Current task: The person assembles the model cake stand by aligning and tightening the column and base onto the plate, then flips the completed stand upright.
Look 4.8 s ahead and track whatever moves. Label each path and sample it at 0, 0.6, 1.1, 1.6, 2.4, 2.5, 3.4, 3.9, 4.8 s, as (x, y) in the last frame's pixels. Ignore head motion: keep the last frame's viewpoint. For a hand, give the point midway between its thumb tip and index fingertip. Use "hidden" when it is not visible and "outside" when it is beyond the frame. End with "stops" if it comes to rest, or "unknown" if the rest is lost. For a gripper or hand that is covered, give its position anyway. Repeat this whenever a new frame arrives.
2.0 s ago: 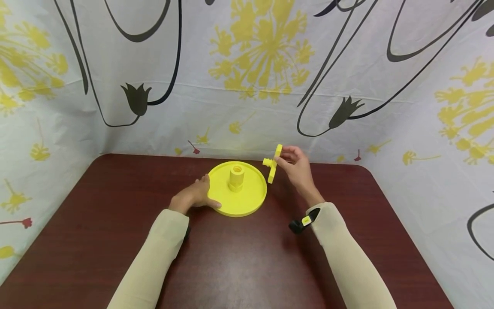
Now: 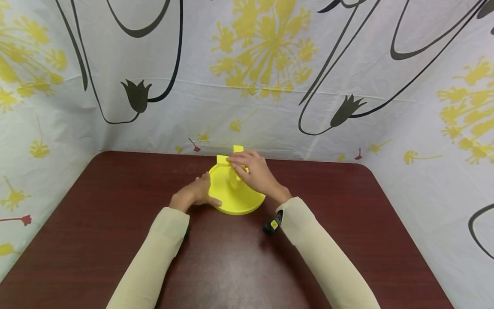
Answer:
right hand: (234, 163) (244, 156) (255, 160) (252, 164) (250, 167) (251, 167) (254, 158) (253, 164) (250, 169)

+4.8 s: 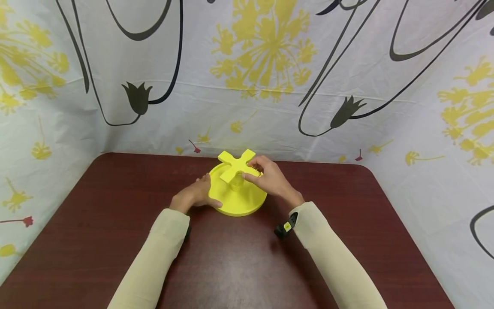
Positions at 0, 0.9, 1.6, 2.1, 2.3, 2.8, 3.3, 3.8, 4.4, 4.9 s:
right hand: (250, 170) (255, 157) (253, 164) (251, 168) (251, 168) (255, 156) (256, 159) (254, 164) (252, 166) (252, 168)

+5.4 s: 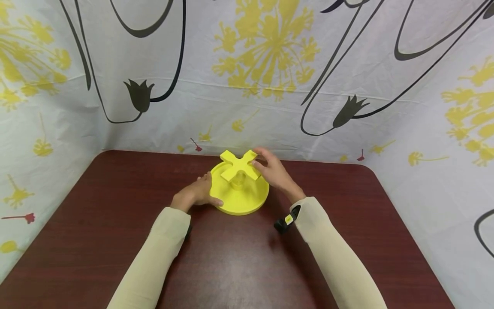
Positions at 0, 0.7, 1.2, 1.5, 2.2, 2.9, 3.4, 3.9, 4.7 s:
right hand: (257, 156) (257, 159) (256, 161) (256, 163) (250, 171) (257, 161) (252, 165) (251, 170) (250, 170)

